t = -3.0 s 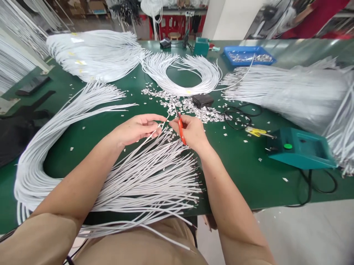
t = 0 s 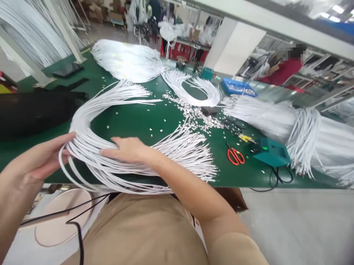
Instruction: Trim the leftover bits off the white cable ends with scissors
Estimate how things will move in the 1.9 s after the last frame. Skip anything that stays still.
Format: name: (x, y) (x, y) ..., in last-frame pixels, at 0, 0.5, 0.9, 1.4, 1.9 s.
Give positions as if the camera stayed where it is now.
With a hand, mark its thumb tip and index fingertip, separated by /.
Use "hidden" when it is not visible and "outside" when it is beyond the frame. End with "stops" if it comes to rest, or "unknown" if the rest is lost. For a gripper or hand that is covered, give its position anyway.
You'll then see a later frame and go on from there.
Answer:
large bundle of white cables: (86, 144) (138, 82) outside (215, 7) outside
black bag with strap: (34, 112) (34, 112) (34, 112) (34, 112) (73, 119)
right hand: (100, 147)/(112, 145) (138, 30)/(147, 68) unknown

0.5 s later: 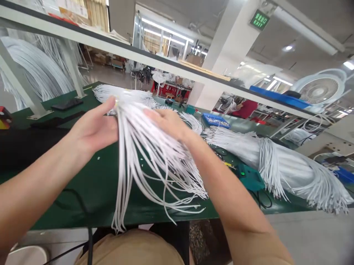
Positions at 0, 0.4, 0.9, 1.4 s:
large bundle of white cables: (136, 121) (192, 81) (186, 93) (217, 90)
black bag with strap: (28, 147) (28, 147) (28, 147) (60, 150)
left hand: (119, 95)/(138, 108) (177, 41)/(185, 64) (129, 77)/(136, 88) (88, 157)/(82, 160)
right hand: (145, 108)/(146, 118) (218, 58)/(199, 78) (191, 85)/(185, 89) (225, 72)/(218, 72)

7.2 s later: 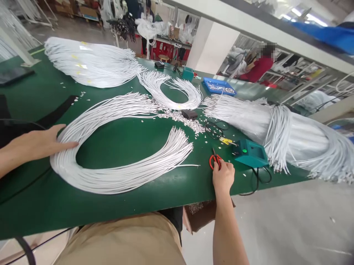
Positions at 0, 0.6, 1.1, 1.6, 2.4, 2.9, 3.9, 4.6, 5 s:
red-handled scissors: (215, 160) (214, 159) (214, 159) (214, 163) (217, 165) (235, 173) (134, 187) (143, 163) (151, 162)
large bundle of white cables: (65, 156) (68, 153) (69, 149) (57, 150) (64, 152) (73, 142) stops
small bunch of white cables: hidden hidden hidden hidden hidden (135, 146) (140, 136) (123, 108) (138, 117)
left hand: (79, 134)/(62, 123) (65, 161)/(54, 135) (7, 191)/(13, 179) (120, 182)/(128, 168) (150, 174)/(148, 161) (140, 147)/(137, 150) (157, 133)/(152, 135) (121, 86)/(135, 91) (150, 95)/(155, 93)
right hand: (217, 163)/(218, 160) (217, 161)/(219, 159) (216, 160)/(219, 158) (217, 165)/(219, 162) (219, 167)/(217, 164) (235, 175)/(223, 165) (143, 178)/(140, 176) (146, 162)/(144, 156) (150, 165)/(152, 163)

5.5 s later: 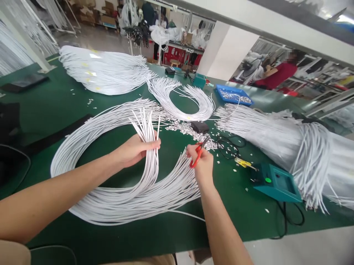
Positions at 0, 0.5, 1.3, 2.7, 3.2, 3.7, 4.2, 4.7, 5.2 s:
red-handled scissors: (198, 152) (165, 140) (167, 141) (161, 148) (163, 148) (172, 143) stops
small bunch of white cables: (151, 151) (145, 146) (146, 150) (144, 150) (145, 151) (146, 152) stops
left hand: (161, 143)/(157, 141) (153, 133)/(151, 136) (157, 143)/(148, 142) (154, 142)/(145, 137) (154, 140)/(147, 138) (156, 142)/(149, 140) stops
right hand: (188, 146)/(186, 151) (154, 136)/(157, 142) (155, 138)/(156, 141) (155, 146)/(162, 153) (158, 147)/(166, 154) (159, 139)/(157, 138) stops

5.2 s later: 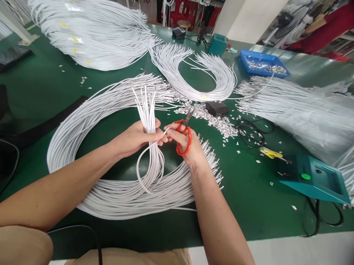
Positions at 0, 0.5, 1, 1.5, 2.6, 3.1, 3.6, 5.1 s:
red-handled scissors: (184, 132) (185, 133) (183, 133) (181, 134) (180, 134) (182, 133) (182, 132) (172, 139)
small bunch of white cables: (153, 146) (153, 146) (153, 146) (154, 147) (147, 137) (153, 146) (152, 146) (148, 144)
left hand: (165, 134)/(156, 131) (165, 134)/(155, 131) (165, 136)/(154, 129) (165, 136)/(155, 130) (156, 117)/(146, 122) (166, 136)/(156, 136) (165, 134)/(152, 133) (162, 130)/(152, 127)
right hand: (166, 130)/(165, 129) (166, 130)/(166, 128) (168, 131)/(170, 133) (164, 127)/(163, 130) (161, 130)/(164, 132) (168, 124)/(164, 130) (164, 130)/(162, 128) (170, 136)/(174, 143)

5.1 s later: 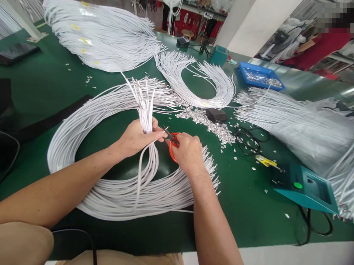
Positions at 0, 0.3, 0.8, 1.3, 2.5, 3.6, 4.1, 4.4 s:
red-handled scissors: (173, 142) (171, 143) (183, 139) (186, 137) (182, 138) (172, 141) (181, 138) (180, 138)
left hand: (165, 133)/(155, 129) (164, 136)/(153, 129) (165, 137)/(155, 131) (168, 139)/(157, 132) (163, 137)/(154, 131) (165, 137)/(163, 133) (165, 137)/(166, 127) (167, 139)/(167, 126)
right hand: (171, 139)/(174, 146) (169, 141)/(175, 149) (171, 135)/(171, 138) (168, 133)/(167, 132) (168, 130)/(173, 140) (175, 139)/(176, 145) (167, 130)/(166, 134) (165, 129)/(165, 137)

